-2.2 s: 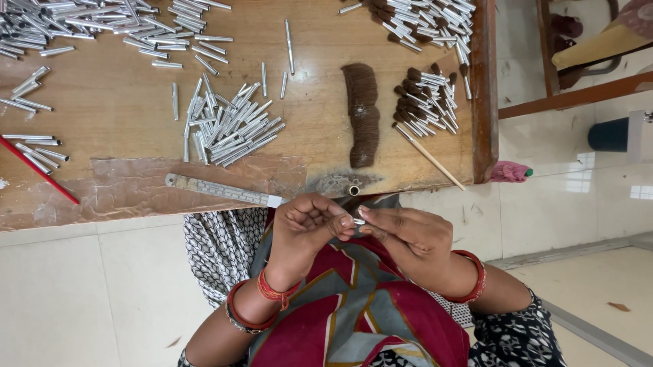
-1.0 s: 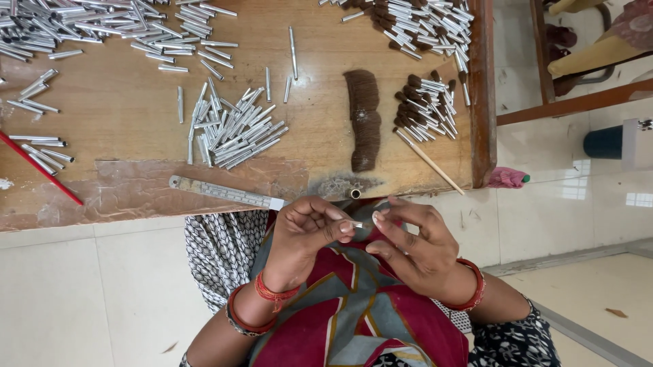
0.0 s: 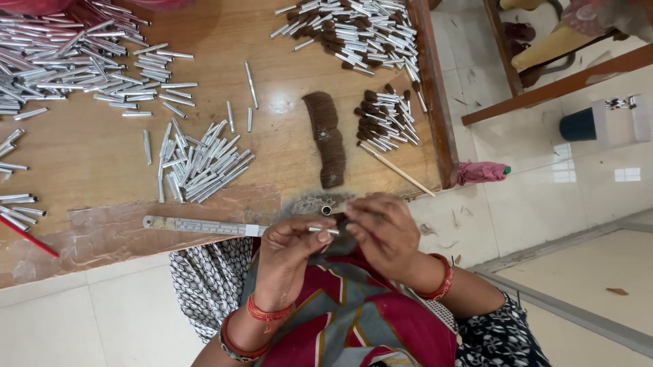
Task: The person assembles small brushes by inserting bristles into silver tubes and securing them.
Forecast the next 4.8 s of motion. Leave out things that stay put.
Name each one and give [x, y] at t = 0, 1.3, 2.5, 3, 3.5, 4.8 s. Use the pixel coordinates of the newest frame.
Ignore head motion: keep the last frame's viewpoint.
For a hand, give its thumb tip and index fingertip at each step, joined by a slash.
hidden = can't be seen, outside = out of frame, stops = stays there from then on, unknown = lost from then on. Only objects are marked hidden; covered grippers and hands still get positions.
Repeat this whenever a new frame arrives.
silver tube with brown bristles: [325, 230] [297, 206] [329, 220] [316, 236] [282, 233] hidden
thin wooden-handled brush tool: [397, 169] [380, 198] [391, 167] stops
left hand: [323, 236]/[320, 224] [304, 215]/[297, 203] [329, 234]/[324, 225] [306, 267]/[308, 253] [239, 243]/[233, 228] [333, 179]/[337, 170]
right hand: [346, 229]/[346, 213] [373, 204]/[367, 191] [336, 222]/[338, 218] [325, 246]/[322, 237] [298, 242]/[284, 230] [378, 201]/[358, 189]

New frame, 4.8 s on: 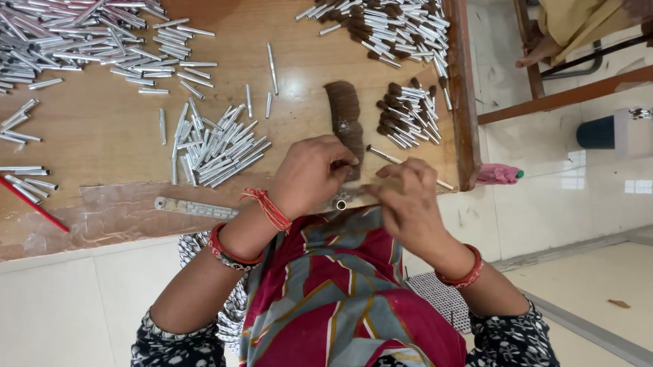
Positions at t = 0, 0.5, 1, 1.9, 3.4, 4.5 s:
tuft of brown bristles: hidden hidden [357, 188] [352, 195] [344, 229] [342, 208]
left hand: [346, 170]/[350, 162] [349, 176]/[352, 161] [351, 185]/[350, 168] [329, 179]/[317, 166] [330, 235]/[333, 233] [334, 217]/[331, 181]
right hand: [389, 197]/[370, 183] [383, 204]/[363, 193] [365, 200]/[360, 192] [363, 206]/[355, 192] [362, 234]/[359, 227] [352, 225]/[347, 198]

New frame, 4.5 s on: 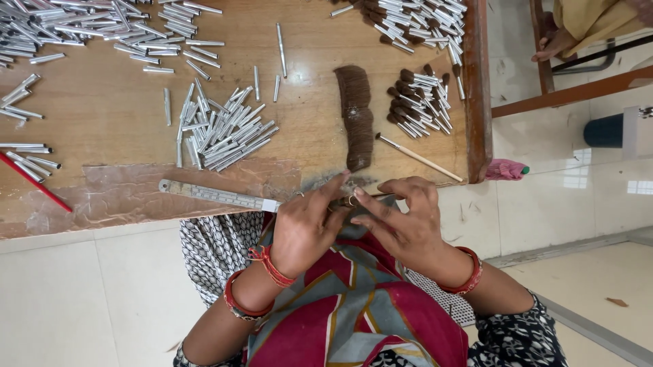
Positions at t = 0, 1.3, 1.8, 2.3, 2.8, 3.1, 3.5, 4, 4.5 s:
tuft of brown bristles: [352, 201] [352, 195] [352, 193] [350, 189] [350, 192] [359, 214] [362, 226] [360, 218] [352, 228]
left hand: [344, 209]/[343, 172] [349, 208]/[338, 186] [350, 203]/[340, 185] [342, 200]/[339, 186] [347, 202]/[340, 189] [351, 227]/[359, 220] [354, 230]/[361, 231] [345, 225]/[348, 225] [353, 234]/[355, 237]
right hand: [362, 218]/[359, 190] [356, 202]/[348, 183] [356, 202]/[349, 181] [354, 205]/[350, 179] [354, 193]/[350, 183] [375, 220]/[370, 211] [379, 232]/[371, 224] [379, 224]/[370, 212] [367, 243]/[358, 228]

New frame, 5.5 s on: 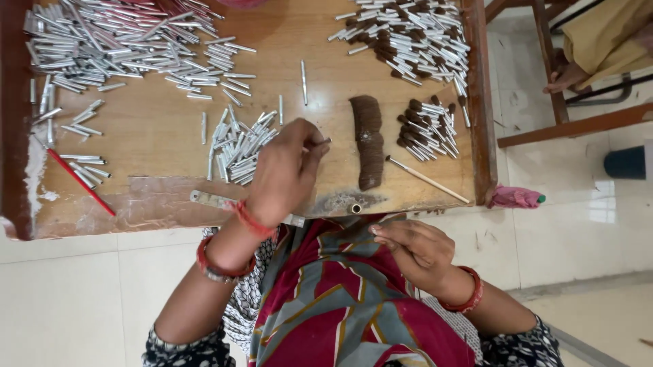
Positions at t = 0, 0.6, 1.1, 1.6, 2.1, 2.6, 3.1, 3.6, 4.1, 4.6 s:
thin wooden-handled brush tool: [428, 179] [428, 179] [428, 179] [428, 179] [428, 179] [428, 179] [428, 179] [428, 179] [425, 178] [386, 222]
silver tube: [322, 143] [355, 238] [353, 238] [352, 231] [351, 233] [352, 234] [351, 230] [352, 230] [333, 202] [335, 201]
tuft of brown bristles: [373, 230] [365, 243] [362, 241] [363, 234] [369, 239] [367, 237] [366, 231] [367, 235] [348, 211] hidden
left hand: [324, 148]/[314, 140] [347, 232]/[344, 228] [345, 233]/[344, 231] [343, 228]/[339, 224] [343, 234]/[337, 226] [343, 232]/[341, 227] [342, 234]/[337, 226] [348, 234]/[342, 226] [333, 207]/[331, 200] [335, 205]/[333, 198]
right hand: [387, 236]/[382, 229] [374, 245]/[374, 236] [369, 245]/[365, 236] [367, 243]/[363, 226] [363, 251]/[370, 203] [378, 245]/[371, 228] [358, 257]/[362, 225] [362, 240]/[363, 223] [423, 183]/[422, 167] [390, 228]/[382, 216]

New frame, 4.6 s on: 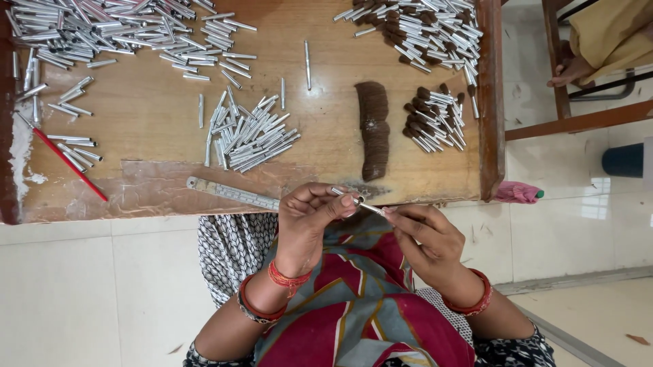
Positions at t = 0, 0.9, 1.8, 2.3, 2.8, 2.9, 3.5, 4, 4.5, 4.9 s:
thin wooden-handled brush tool: [394, 218] [423, 191] [432, 172] stops
silver tube: [343, 195] [343, 192] [371, 213] [367, 223] [357, 222] [353, 219] [357, 225] [338, 229] [316, 221] [316, 218]
left hand: [343, 199]/[341, 191] [347, 203]/[343, 191] [368, 227]/[367, 217] [358, 234]/[348, 217] [355, 238]/[353, 223] [351, 233]/[349, 220] [359, 244]/[357, 235] [333, 239]/[332, 231] [281, 208]/[275, 194] [284, 208]/[276, 193]
right hand: [398, 224]/[391, 212] [421, 197]/[419, 184] [376, 215]/[380, 211] [371, 231]/[376, 224] [365, 241]/[369, 223] [367, 239]/[364, 229] [365, 227]/[363, 223] [347, 247]/[347, 231] [327, 231]/[320, 219] [328, 231]/[318, 219]

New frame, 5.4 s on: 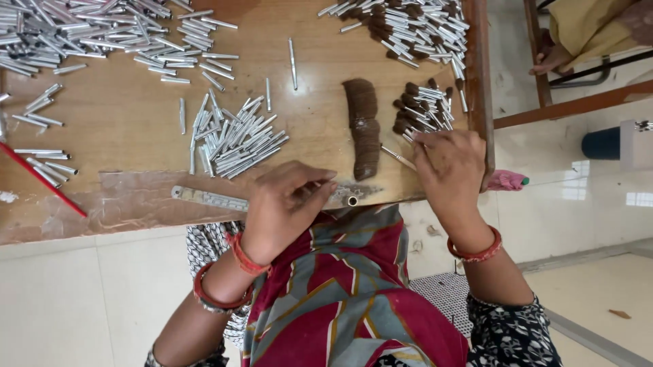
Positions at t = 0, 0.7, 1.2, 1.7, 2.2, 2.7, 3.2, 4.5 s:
tuft of brown bristles: hidden hidden [369, 181] [367, 187] [365, 191] [363, 220] [355, 225] [357, 198]
left hand: [326, 182]/[323, 171] [364, 170]/[367, 160] [361, 175]/[361, 162] [365, 169]/[361, 154] [316, 192]/[304, 186] [358, 228]/[358, 217] [356, 230]/[356, 229] [347, 207]/[347, 174]
right hand: [417, 148]/[417, 136] [392, 195]/[375, 184] [380, 192]/[373, 183] [383, 199]/[375, 193] [384, 206]/[373, 188] [377, 231]/[371, 216] [362, 237]/[362, 223] [365, 213]/[365, 187]

